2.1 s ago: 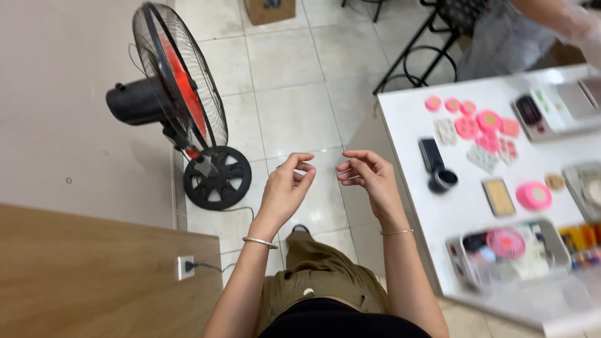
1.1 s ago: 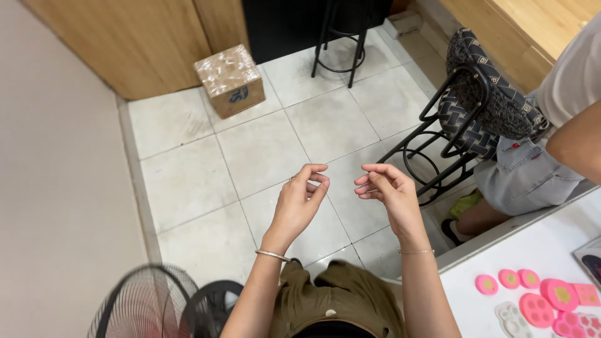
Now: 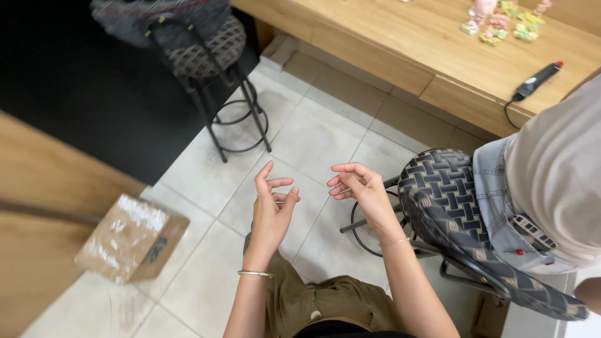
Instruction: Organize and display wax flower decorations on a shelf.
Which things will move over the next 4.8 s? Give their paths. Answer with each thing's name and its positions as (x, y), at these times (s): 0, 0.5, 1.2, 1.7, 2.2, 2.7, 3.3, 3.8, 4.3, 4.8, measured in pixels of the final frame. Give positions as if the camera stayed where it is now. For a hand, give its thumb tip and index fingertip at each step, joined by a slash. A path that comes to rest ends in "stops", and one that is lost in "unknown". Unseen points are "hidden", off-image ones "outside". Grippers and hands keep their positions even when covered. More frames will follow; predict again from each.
light blue wax leaf: hidden outside outside outside outside (379, 6) outside outside outside outside
left hand: (295, 191)/(270, 163) (277, 78)/(277, 66) (343, 7)/(341, 5) (367, 18)/(366, 10) (376, 1)/outside (374, 12)/outside outside outside outside outside
right hand: (343, 173)/(333, 170) (337, 91)/(342, 82) (390, 28)/(392, 26) outside outside outside outside outside outside outside

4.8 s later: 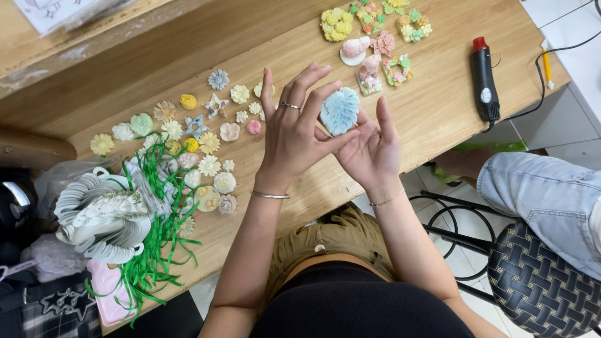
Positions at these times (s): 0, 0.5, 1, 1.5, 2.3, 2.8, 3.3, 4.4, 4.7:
light blue wax leaf: (340, 111) (330, 112) (328, 106) (330, 102) (316, 108) (299, 117) (299, 121) (320, 130) (326, 106)
left hand: (356, 136)/(338, 85) (339, 145)/(319, 77) (341, 134)/(320, 79) (345, 134)/(313, 78) (337, 134)/(319, 78) (270, 88)/(296, 98) (281, 98)/(300, 65) (276, 131)/(269, 109) (316, 130)/(288, 94)
right hand: (386, 101)/(338, 95) (387, 95)/(331, 81) (386, 99)/(334, 90) (387, 106)/(339, 94) (369, 136)/(364, 99) (358, 135)/(352, 109) (352, 136)/(347, 106) (350, 103)/(316, 81) (350, 75)/(313, 59)

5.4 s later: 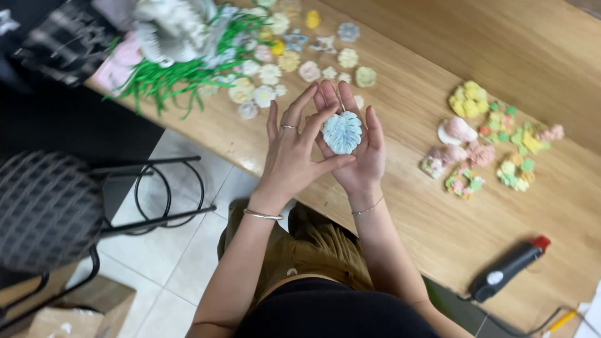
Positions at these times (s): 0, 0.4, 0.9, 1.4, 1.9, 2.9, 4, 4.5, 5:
light blue wax leaf: (342, 132) (194, 186) outside outside outside outside outside outside outside
left hand: (352, 162)/(335, 107) (217, 209)/(157, 182) outside outside outside outside outside outside outside
right hand: (376, 107)/(342, 80) (208, 145)/(162, 140) outside outside outside outside outside outside outside

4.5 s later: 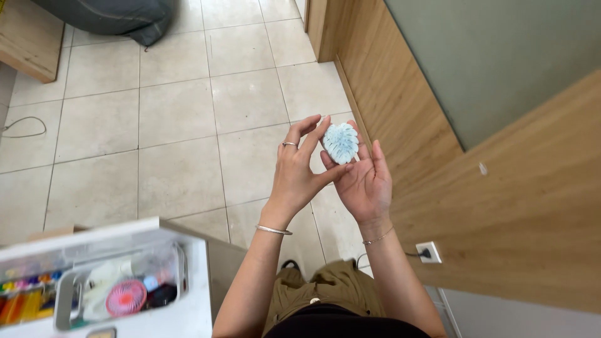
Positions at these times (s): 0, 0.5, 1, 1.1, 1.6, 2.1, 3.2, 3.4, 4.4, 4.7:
light blue wax leaf: (340, 143) (306, 4) outside outside outside outside outside outside outside outside
left hand: (348, 169)/(328, 120) (310, 19)/outside outside outside outside outside outside outside outside outside
right hand: (377, 142)/(350, 123) (334, 3)/outside outside outside outside outside outside outside outside outside

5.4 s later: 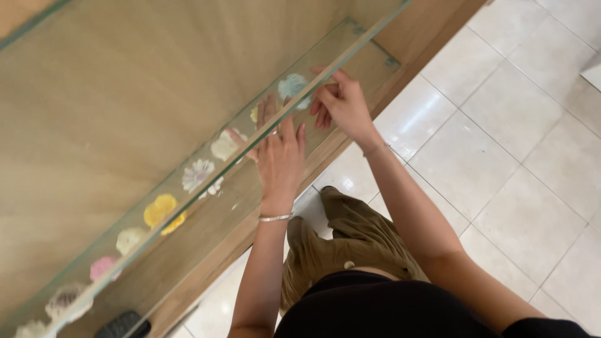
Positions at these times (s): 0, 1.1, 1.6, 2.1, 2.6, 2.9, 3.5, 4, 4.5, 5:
left hand: (303, 127)/(290, 107) outside outside outside outside outside outside outside outside outside
right hand: (318, 90)/(311, 74) outside outside outside outside outside outside outside outside outside

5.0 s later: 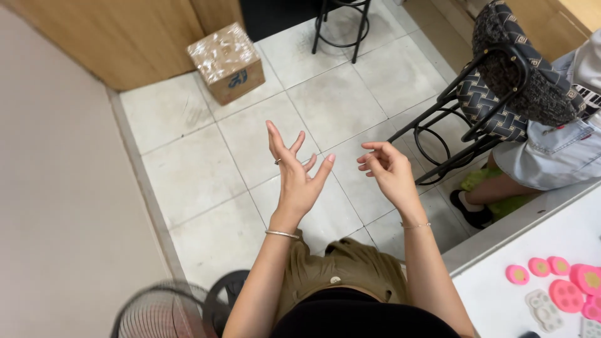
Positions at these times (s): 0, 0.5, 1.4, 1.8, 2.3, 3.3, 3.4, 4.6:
left hand: (334, 157)/(268, 122) (354, 74)/(330, 40) outside outside outside outside outside outside
right hand: (370, 155)/(363, 146) (362, 73)/(358, 64) outside outside outside outside outside outside

